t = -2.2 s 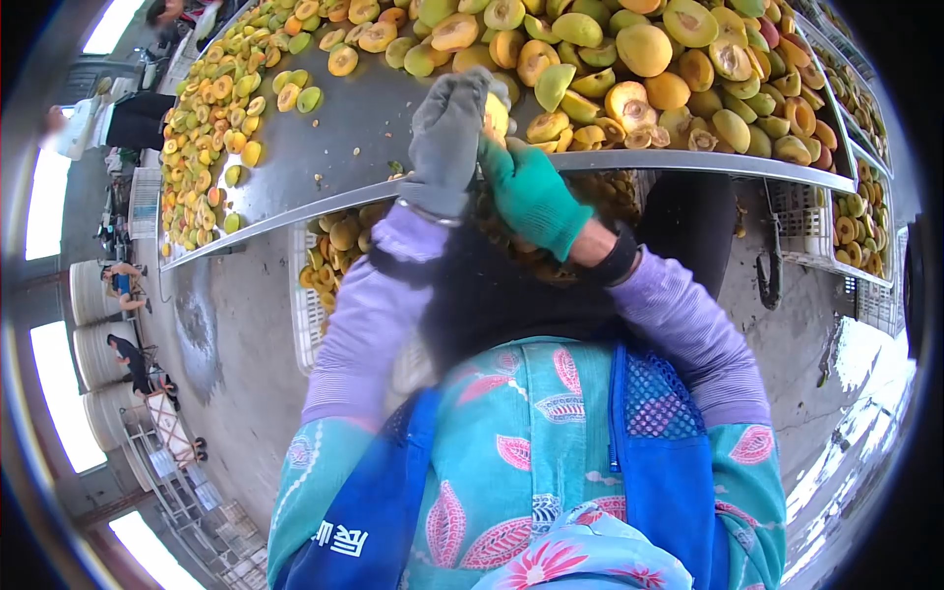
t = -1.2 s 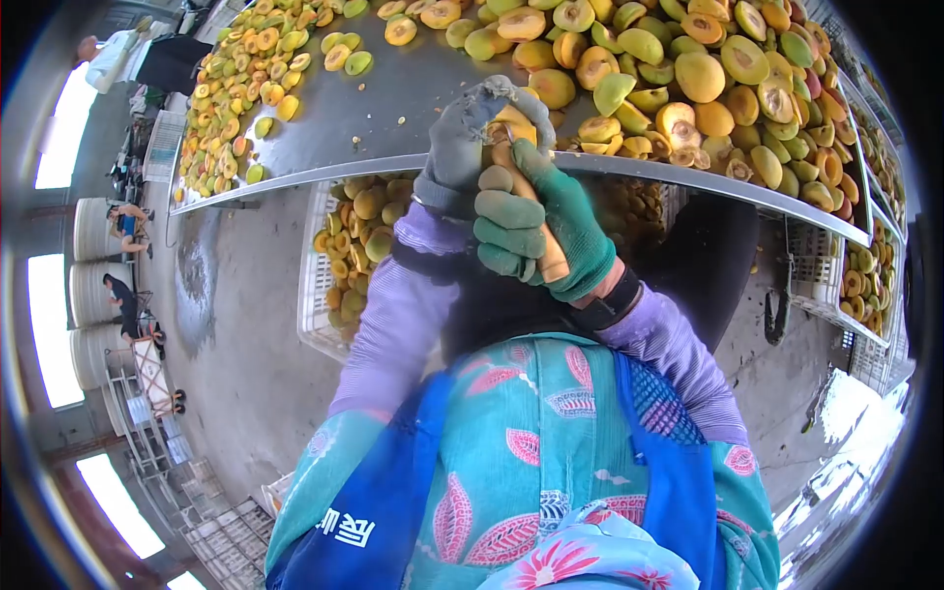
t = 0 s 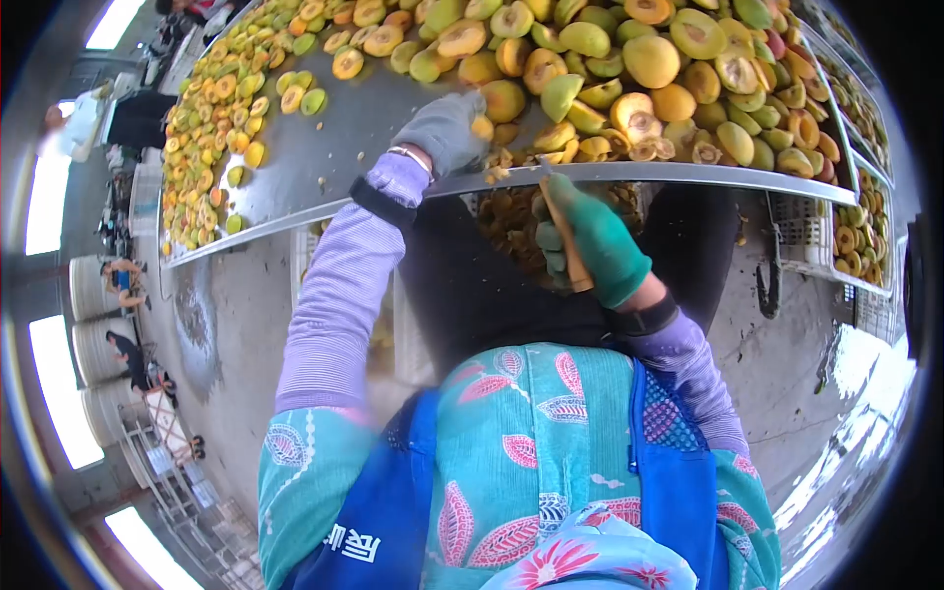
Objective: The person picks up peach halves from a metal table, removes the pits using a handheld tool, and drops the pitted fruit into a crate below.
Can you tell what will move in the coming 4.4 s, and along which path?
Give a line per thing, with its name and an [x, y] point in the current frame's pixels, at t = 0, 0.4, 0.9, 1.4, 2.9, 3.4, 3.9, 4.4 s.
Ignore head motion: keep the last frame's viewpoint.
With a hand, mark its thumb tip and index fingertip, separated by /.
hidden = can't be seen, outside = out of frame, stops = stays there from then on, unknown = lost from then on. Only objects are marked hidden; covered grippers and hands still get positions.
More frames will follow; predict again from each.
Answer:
wooden-handled pitting tool: [565, 233] [505, 166] [512, 171] [527, 231] [589, 207] [526, 157] [514, 163] [517, 188]
yellow peach half: [481, 127] [481, 155] [503, 149] [530, 157] hidden hidden hidden hidden
yellow-orange peach half: [503, 100] [503, 100] [503, 100] [503, 100] [510, 82] [492, 145] [504, 141] [510, 160]
left hand: [481, 125]/[474, 93] [485, 146]/[488, 125] [478, 123]/[493, 122] [544, 120]/[554, 151] [525, 102]/[517, 76] [499, 130]/[501, 110] [481, 115]/[491, 112] [523, 114]/[519, 117]
right hand: [558, 175]/[539, 211] [501, 181]/[517, 188] [500, 181]/[499, 193] [526, 172]/[503, 214] [589, 162]/[566, 193] [515, 168]/[524, 184] [503, 181]/[509, 185] [506, 182]/[495, 211]

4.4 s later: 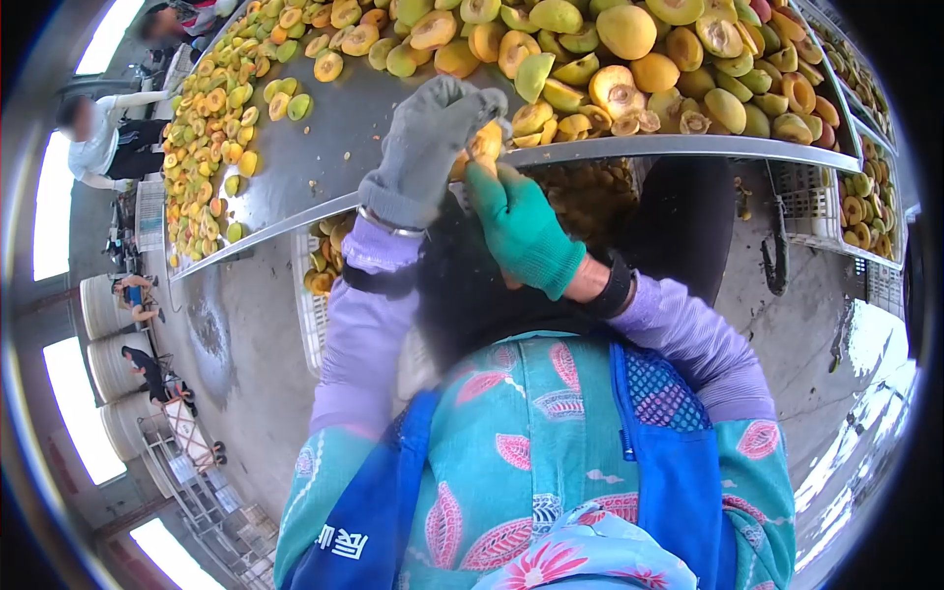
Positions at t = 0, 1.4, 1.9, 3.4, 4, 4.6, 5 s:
wooden-handled pitting tool: [487, 174] [519, 207] [420, 237] [488, 2] [448, 144] [448, 185] [460, 200]
yellow-orange peach half: [481, 146] [504, 136] [415, 170] hidden hidden hidden hidden
yellow-orange peach half: hidden hidden hidden [378, 153] [393, 150] [430, 168] [443, 178]
left hand: [485, 98]/[483, 101] [497, 88]/[519, 118] [344, 125]/[402, 124] [373, 153]/[348, 139] [400, 153]/[370, 135] [401, 167]/[410, 142] [404, 172]/[419, 151]
right hand: [472, 169]/[467, 199] [503, 135]/[499, 177] [423, 202]/[428, 267] [461, 2]/[490, 27] [449, 169]/[469, 162] [445, 204]/[469, 207] [451, 215]/[467, 218]

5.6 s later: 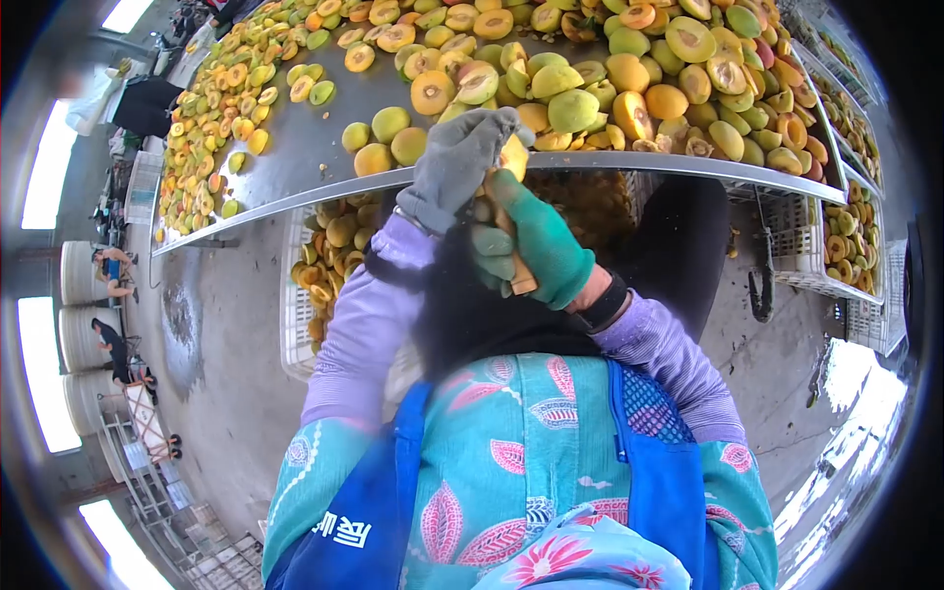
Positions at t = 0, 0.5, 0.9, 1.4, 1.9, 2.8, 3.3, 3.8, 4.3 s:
wooden-handled pitting tool: [509, 236] [500, 229] [524, 253] [465, 173] [476, 177] [526, 229] [534, 166] [529, 230] [491, 229]
yellow-orange peach half: [510, 158] [487, 160] hidden hidden hidden hidden hidden hidden hidden
yellow peach half: [373, 161] [373, 161] [373, 161] [409, 152] [465, 164] [526, 167] [534, 135] [551, 159] [525, 157]
left hand: [499, 112]/[516, 129] [442, 119]/[485, 130] [382, 154]/[360, 150] [407, 152]/[413, 117] [475, 153]/[478, 134] [522, 127]/[531, 142] [510, 80]/[528, 95] [552, 125]/[554, 144] [505, 107]/[531, 135]
right hand: [499, 169]/[483, 213] [496, 182]/[490, 227] [519, 199]/[502, 231] [460, 180]/[478, 192] [472, 194]/[491, 198] [517, 179]/[493, 238] [526, 150]/[504, 198] [522, 159]/[507, 215] [485, 169]/[477, 222]

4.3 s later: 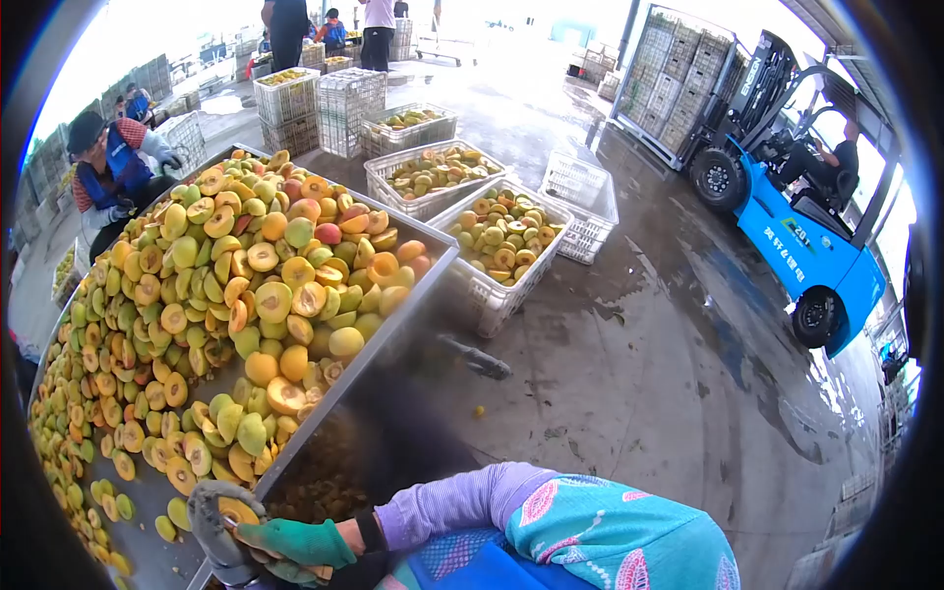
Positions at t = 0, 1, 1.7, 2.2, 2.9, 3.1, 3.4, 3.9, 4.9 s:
wooden-handled pitting tool: [273, 549] [219, 518] [243, 524] [242, 516] [252, 526] [273, 531] [273, 536] [296, 539] [244, 527]
small yellow-green peach half: [165, 527] [166, 514] [227, 514] [227, 508] [236, 507] [232, 490] [220, 502] hidden hidden
green peach half: [180, 513] [180, 513] [180, 513] [180, 513] [180, 513] [180, 513] [180, 513] [180, 513] [226, 518]
left hand: [208, 494]/[233, 492] [169, 522]/[154, 499] [195, 505]/[216, 497] [191, 500]/[214, 493] [206, 478]/[226, 486] [209, 460]/[232, 474] [186, 472]/[220, 481] [178, 533]/[153, 512] [210, 517]/[211, 504]
right hand: [238, 522]/[264, 551] [228, 536]/[236, 532] [243, 537]/[255, 536] [244, 534]/[250, 525] [240, 522]/[269, 547] [239, 509]/[260, 540] [232, 511]/[263, 533] [264, 520]/[286, 543] [249, 538]/[264, 533]

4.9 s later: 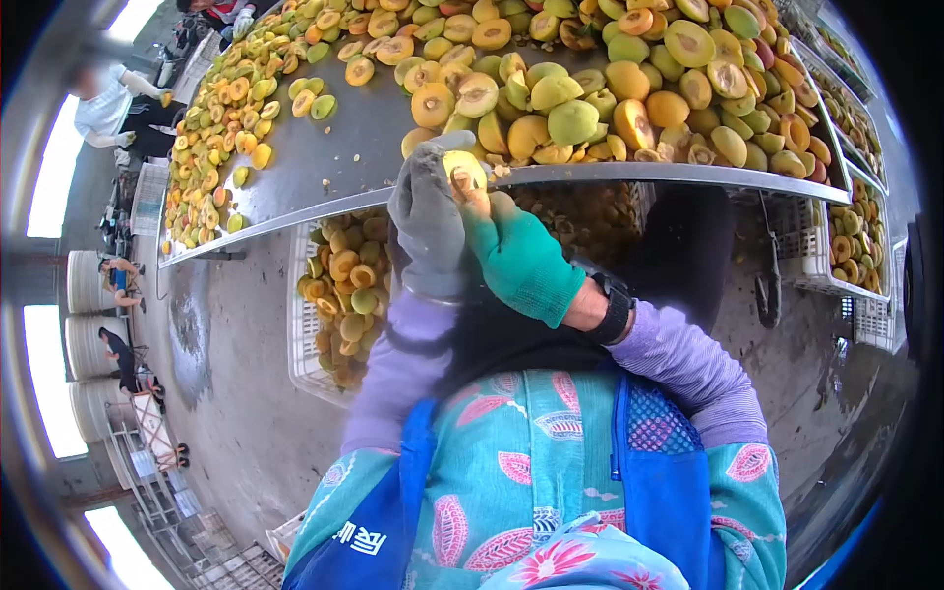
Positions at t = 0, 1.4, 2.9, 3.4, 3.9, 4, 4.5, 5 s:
wooden-handled pitting tool: [474, 196] [498, 176] [501, 263] [499, 254] [524, 244] [535, 221] [481, 168] [492, 236]
yellow-green peach half: [417, 143] [420, 141] [514, 183] [486, 181] hidden hidden hidden hidden
orange peach half: [432, 105] [432, 105] [432, 105] [432, 105] [430, 82] [433, 102] [469, 161] [486, 154]
left hand: [446, 156]/[461, 144] [406, 136]/[429, 122] [531, 153]/[534, 161] [480, 153]/[507, 170] [433, 105]/[411, 85] [437, 106]/[419, 84] [438, 130]/[467, 133] [464, 118]/[477, 128]
right hand: [467, 212]/[487, 220] [489, 185]/[488, 197] [492, 193]/[473, 219] [478, 189]/[461, 230] [512, 197]/[498, 233] [524, 180]/[513, 212] [478, 182]/[496, 193] [479, 172]/[459, 211]

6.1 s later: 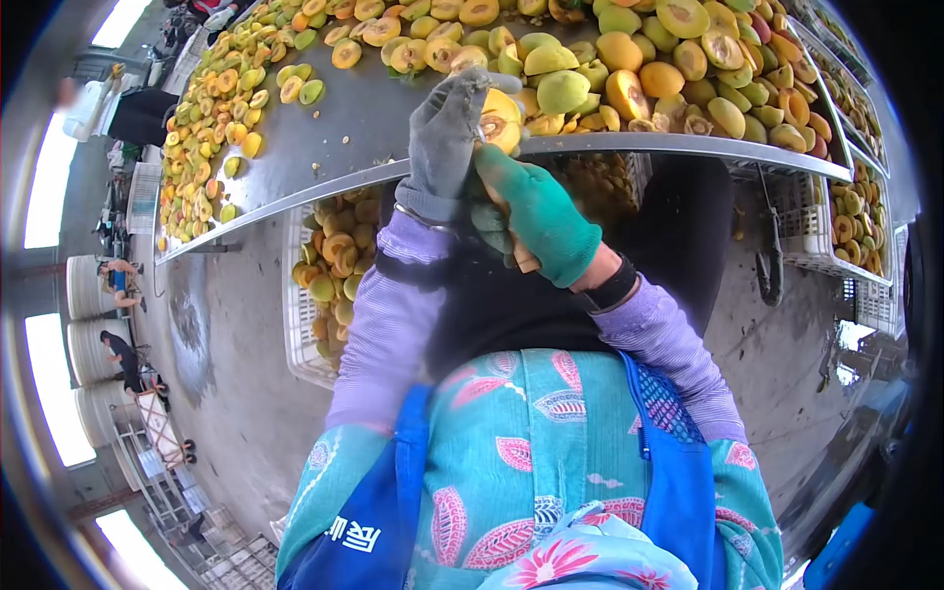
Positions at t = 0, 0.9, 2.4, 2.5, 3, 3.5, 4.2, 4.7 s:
wooden-handled pitting tool: [509, 214] [469, 245] [470, 115] [477, 123] [500, 165] [546, 197] [470, 113] [475, 126]
orange peach half: [499, 121] [332, 274] hidden hidden hidden hidden hidden hidden
red-tinged pale peach half: [464, 69] [464, 69] [464, 102] [475, 108] [510, 96] [326, 206] hidden hidden
yellow-green peach half: [452, 133] [452, 133] [452, 133] [452, 133] [452, 133] [452, 133] [447, 115] [463, 110]
left hand: [469, 76]/[507, 86] [351, 262]/[342, 254] [433, 68]/[461, 66] [444, 67]/[470, 68] [516, 68]/[523, 73] [345, 171]/[346, 170] [450, 105]/[447, 80] [430, 69]/[463, 81]
right hand: [485, 152]/[478, 197] [451, 211]/[460, 246] [463, 135]/[489, 137] [467, 139]/[490, 142] [494, 93]/[470, 143] [531, 142]/[518, 181] [465, 126]/[491, 132] [463, 144]/[485, 150]

